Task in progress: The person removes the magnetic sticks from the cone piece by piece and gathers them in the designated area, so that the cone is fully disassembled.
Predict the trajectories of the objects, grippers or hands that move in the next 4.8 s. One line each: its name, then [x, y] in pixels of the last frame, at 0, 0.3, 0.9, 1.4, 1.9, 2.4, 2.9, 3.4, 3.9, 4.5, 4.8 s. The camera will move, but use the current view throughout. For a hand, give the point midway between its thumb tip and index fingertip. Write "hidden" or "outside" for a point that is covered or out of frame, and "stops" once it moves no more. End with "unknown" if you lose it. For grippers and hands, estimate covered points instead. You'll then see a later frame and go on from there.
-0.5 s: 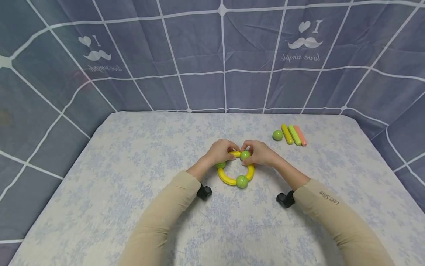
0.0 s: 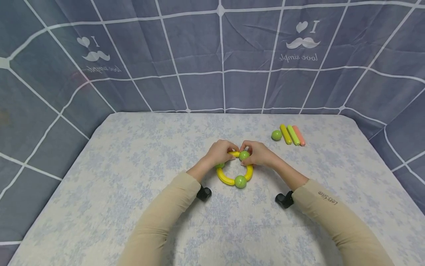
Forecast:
green magnetic ball: [244, 156] [245, 156] [247, 156] [252, 158] [257, 162] stops
green magnetic ball: [240, 182] [240, 182] [237, 179] stops
green magnetic ball: [220, 166] [220, 166] [213, 164] [206, 172] stops
curved yellow magnetic stick: [234, 154] [234, 154] [222, 150] [203, 158] [193, 169] stops
left hand: [236, 155] [236, 154] [223, 151] [205, 155] [190, 161] [190, 158] [212, 155] [248, 170] [251, 175] stops
right hand: [239, 159] [239, 159] [241, 159] [248, 160] [254, 163] stops

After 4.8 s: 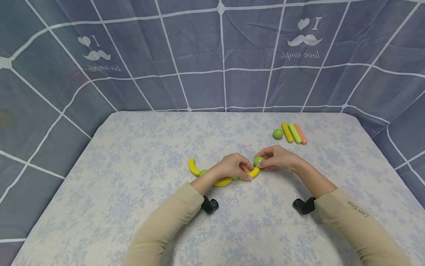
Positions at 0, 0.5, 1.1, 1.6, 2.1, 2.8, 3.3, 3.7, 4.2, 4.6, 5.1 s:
green magnetic ball: [259, 161] [259, 159] [277, 148] [281, 145] stops
left hand: [251, 175] [251, 174] [251, 175] [250, 175] [251, 176] [243, 171] [234, 172] stops
right hand: [255, 161] [257, 157] [273, 147] [278, 144] [278, 144] [279, 142] [263, 152] [248, 168] [243, 176] [242, 179] [243, 180]

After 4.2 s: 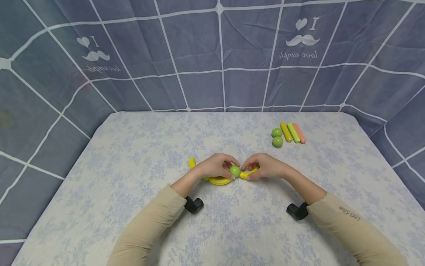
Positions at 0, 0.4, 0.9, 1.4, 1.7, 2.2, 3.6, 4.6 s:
curved yellow magnetic stick: [248, 174] [247, 176] [248, 177] [248, 167] [250, 158] [248, 143] [245, 140] [246, 138]
left hand: [236, 173] [236, 173] [235, 173] [235, 173] [235, 174] [236, 174] [235, 171] [223, 182]
right hand: [243, 175] [242, 179] [243, 179] [245, 167] [244, 153] [244, 137] [245, 135] [232, 167]

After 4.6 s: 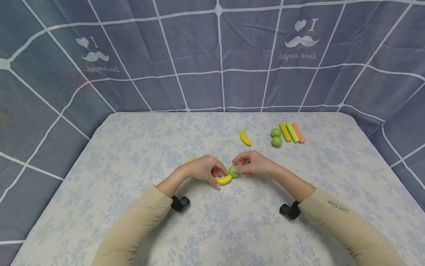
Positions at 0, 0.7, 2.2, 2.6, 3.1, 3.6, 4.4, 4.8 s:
green magnetic ball: [234, 171] [235, 170] [246, 157] [262, 154] [280, 153] stops
left hand: [222, 182] [223, 181] [225, 180] [225, 180] [225, 180] [225, 180] [221, 178] [212, 175]
right hand: [231, 167] [230, 172] [242, 157] [259, 153] [275, 152] [277, 151] [277, 151] [280, 146]

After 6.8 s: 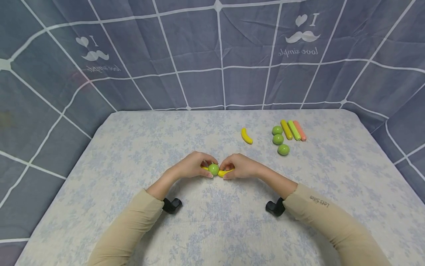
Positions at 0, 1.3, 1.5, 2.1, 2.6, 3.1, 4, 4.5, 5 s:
curved yellow magnetic stick: [224, 173] [231, 174] [234, 172] [242, 153] [254, 136] [250, 132] [253, 136] stops
left hand: [214, 171] [216, 173] [216, 173] [216, 173] [216, 173] [216, 173] [214, 171] [201, 168] [199, 172]
right hand: [220, 176] [228, 176] [231, 174] [240, 154] [248, 131] [248, 131] [246, 131] [222, 156] [210, 175]

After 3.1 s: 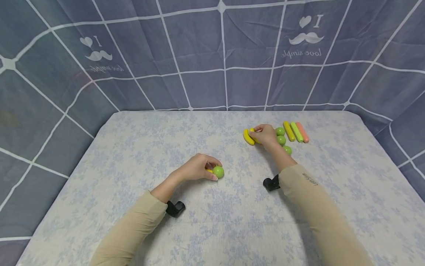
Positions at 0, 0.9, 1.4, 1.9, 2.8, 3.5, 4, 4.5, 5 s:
green magnetic ball: [218, 172] [218, 176] [218, 176] [218, 175] [226, 159] [237, 148] [241, 149] [244, 154] [264, 155]
curved yellow magnetic stick: [209, 171] [205, 172] [202, 173] [203, 174] [210, 162] [219, 154] [222, 151] [226, 155] [216, 156]
left hand: [218, 174] [216, 172] [203, 168] [201, 172] [207, 161] [214, 150] [218, 146] [223, 150] [213, 149]
right hand: [250, 132] [249, 132] [224, 157] [212, 176] [222, 159] [234, 145] [239, 144] [240, 154] [260, 155]

